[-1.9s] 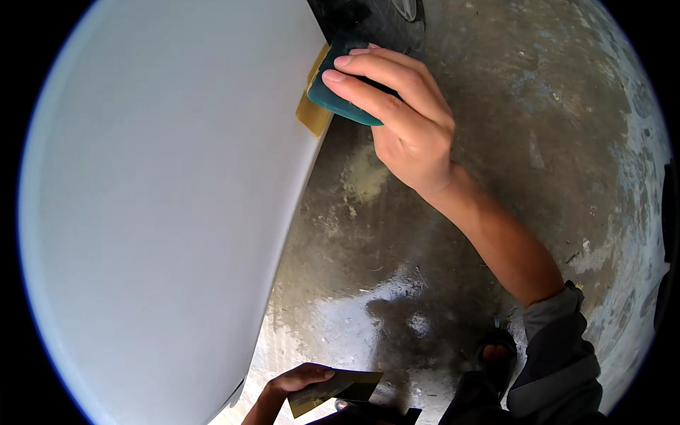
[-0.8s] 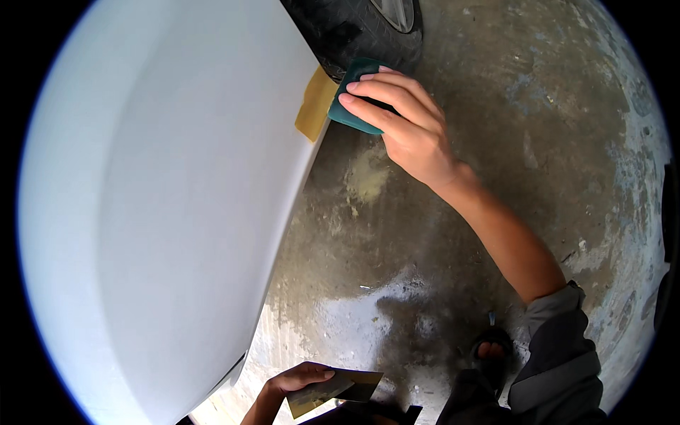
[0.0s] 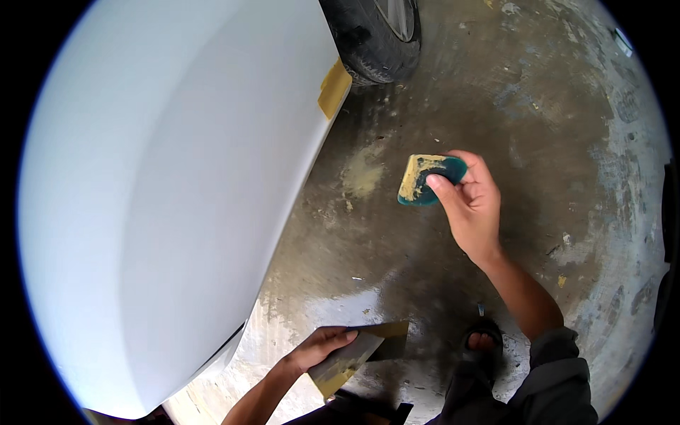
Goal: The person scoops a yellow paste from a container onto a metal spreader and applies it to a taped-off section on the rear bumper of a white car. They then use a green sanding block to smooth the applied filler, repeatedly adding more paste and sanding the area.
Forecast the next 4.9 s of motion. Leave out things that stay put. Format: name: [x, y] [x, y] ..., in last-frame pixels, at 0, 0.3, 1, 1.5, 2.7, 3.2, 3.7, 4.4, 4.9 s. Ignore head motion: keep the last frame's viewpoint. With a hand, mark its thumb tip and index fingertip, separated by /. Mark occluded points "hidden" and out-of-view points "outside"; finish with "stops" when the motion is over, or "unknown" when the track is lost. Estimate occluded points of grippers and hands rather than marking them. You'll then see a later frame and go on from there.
green rubber spreader: [427, 177] [550, 265] [507, 400] [473, 406] [417, 176] [377, 112] [372, 109] [347, 148] [318, 207]
pair of metal putty scrapers: [358, 353] [401, 278] [328, 368] [321, 380] [336, 355] [296, 388] [293, 383] [279, 390] [275, 399]
left hand: [352, 334]/[360, 341] [362, 272]/[389, 271] [280, 372]/[304, 337] [308, 395]/[336, 390] [319, 341]/[327, 357] [276, 380]/[289, 385] [275, 374]/[283, 379] [263, 380]/[274, 383] [260, 390]/[269, 392]
right hand: [436, 179]/[439, 157] [581, 247]/[571, 208] [528, 402]/[518, 417] [468, 422]/outside [425, 175]/[432, 158] [378, 110]/[381, 97] [372, 104]/[375, 91] [350, 144]/[347, 132] [323, 204]/[319, 194]

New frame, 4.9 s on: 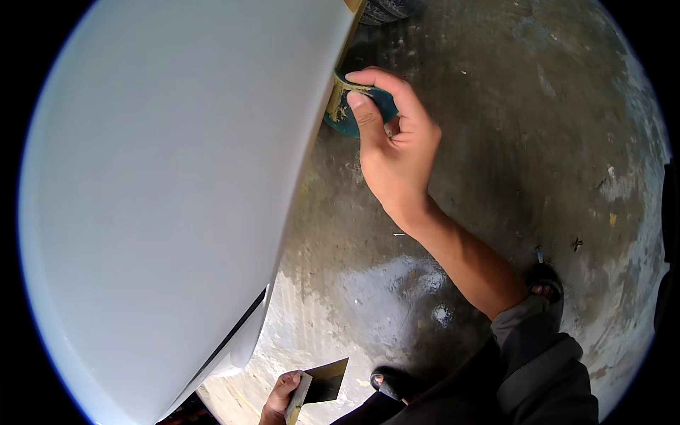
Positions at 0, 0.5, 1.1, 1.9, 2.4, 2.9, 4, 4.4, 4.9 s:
green rubber spreader: [356, 104] [334, 183] [307, 262] [291, 290] [395, 263] hidden [634, 268] [639, 105] [443, 54]
pair of metal putty scrapers: [316, 387] [318, 393] [320, 402] [317, 405] [355, 371] [557, 166] [544, 144] [581, 192] [390, 317]
left hand: [296, 378]/[308, 379] [300, 384]/[310, 386] [303, 393]/[313, 395] [301, 395]/[311, 397] [335, 360]/[352, 365] [503, 164]/[524, 159] [504, 231]/[515, 205] [545, 167]/[561, 185] [363, 293]/[377, 304]
right hand: [361, 102]/[355, 84] [339, 178]/[334, 166] [315, 256]/[307, 255] [295, 293]/[288, 289] [404, 260]/[410, 201] unknown

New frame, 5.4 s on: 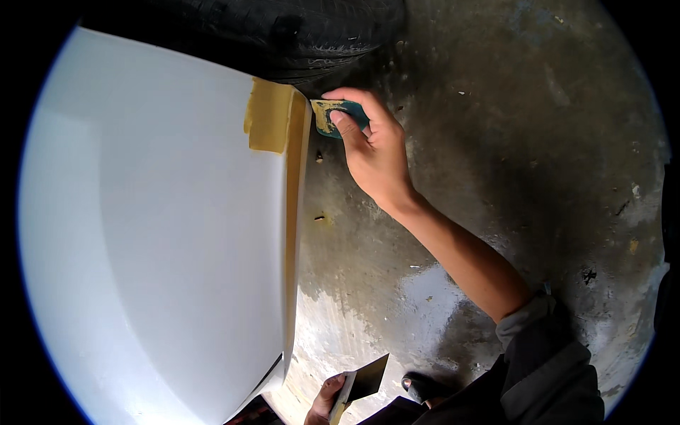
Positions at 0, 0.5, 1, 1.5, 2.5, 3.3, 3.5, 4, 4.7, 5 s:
green rubber spreader: [338, 117] [332, 123] [325, 167] [316, 251] [307, 334] [480, 349] [553, 342] outside [505, 420] outside
pair of metal putty scrapers: [357, 386] [358, 380] [349, 384] [347, 397] [348, 399] [418, 335] [487, 345] [419, 386] [363, 386] [385, 369]
left hand: [339, 377]/[352, 380] [341, 373]/[353, 373] [333, 378]/[344, 379] [330, 391]/[340, 392] [334, 393]/[341, 395] [395, 330]/[407, 341] [457, 327]/[472, 338] [364, 392]/[402, 371] [346, 403]/[369, 386] [336, 355]/[365, 351]
right hand: [336, 115]/[331, 100] [329, 118]/[321, 104] [327, 165]/[319, 158] [317, 249]/[309, 248] [308, 336]/[302, 335] [500, 357]/[516, 304] [571, 341]/[588, 298] outside outside unknown

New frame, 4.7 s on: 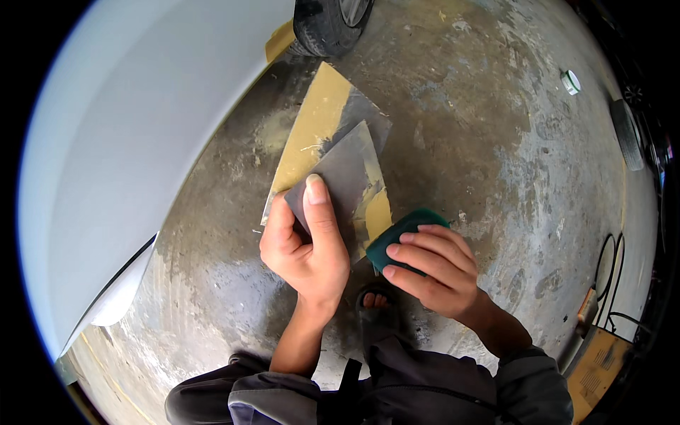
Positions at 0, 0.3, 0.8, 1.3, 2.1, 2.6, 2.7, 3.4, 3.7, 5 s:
green rubber spreader: [406, 240] [436, 218] [321, 286] [376, 162] [257, 181] [269, 201] [262, 203] [252, 192] [250, 190] [196, 235]
pair of metal putty scrapers: [331, 165] [311, 200] [275, 285] [245, 296] [162, 383] [160, 360] [159, 360] [158, 363] [157, 367] [189, 376]
left hand: [309, 187]/[319, 185] [266, 191]/[290, 192] [252, 263]/[263, 275] [241, 282]/[241, 297] [146, 363]/[153, 370] [146, 347]/[151, 351] [146, 348]/[150, 350] [146, 348]/[146, 352] [144, 351]/[147, 355] [175, 359]/[179, 365]
right hand: [399, 282]/[395, 267] [457, 215]/[466, 185] [333, 281]/[340, 260] [384, 162]/[392, 146] [261, 182]/[273, 171] [272, 200]/[284, 187] [264, 203]/[275, 190] [255, 191]/[266, 177] [251, 191]/[259, 173] [196, 237]/[200, 225]

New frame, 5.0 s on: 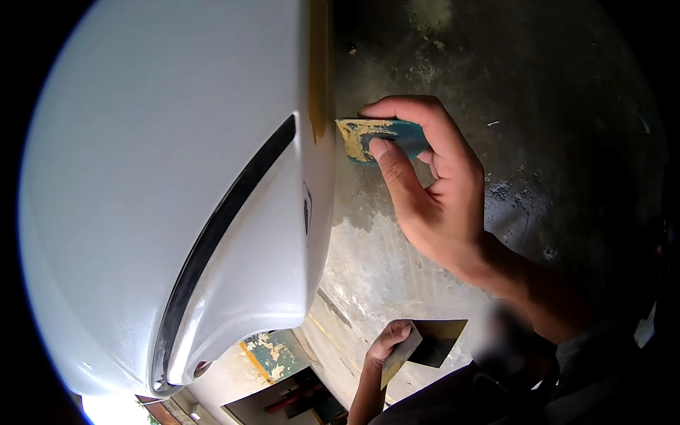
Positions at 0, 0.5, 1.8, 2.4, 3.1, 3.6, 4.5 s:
green rubber spreader: [378, 139] [381, 109] [407, 153] [360, 73] [340, 212] [361, 123] [398, 183]
pair of metal putty scrapers: [423, 346] [429, 350] [431, 357] [428, 359] stops
left hand: [407, 329]/[412, 336] [414, 333]/[419, 341] [414, 338]/[420, 346] [412, 341]/[415, 349] [407, 344]/[412, 350] [398, 349]/[406, 356] [405, 344]/[408, 351]
right hand: [383, 146]/[374, 118] [387, 109]/[369, 83] [412, 164]/[404, 137] [363, 80]/[341, 48] [360, 224]/[337, 203] [361, 135]/[354, 113] [397, 195]/[394, 178]

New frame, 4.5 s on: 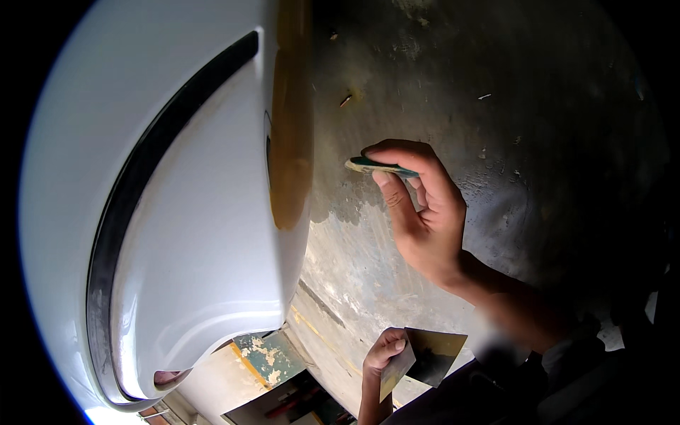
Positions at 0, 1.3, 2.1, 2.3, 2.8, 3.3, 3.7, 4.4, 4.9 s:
green rubber spreader: [380, 167] outside [327, 95] [314, 156] [321, 220] [463, 147] hidden hidden hidden
pair of metal putty scrapers: [422, 359] [421, 348] [419, 350] [418, 350] [408, 361] [434, 318] [584, 190] [599, 282] [330, 388]
left hand: [401, 344]/[405, 351] [404, 335]/[407, 342] [402, 336]/[407, 343] [400, 338]/[406, 344] [400, 340]/[413, 327] [418, 308]/[430, 310] [529, 138]/[556, 175] [407, 266]/[512, 213] [286, 375]/[369, 338]
right hand: [379, 181]/[375, 161] outside [351, 112]/[325, 79] [347, 167]/[314, 141] [341, 227]/[323, 215] [481, 155]/[487, 77] unknown

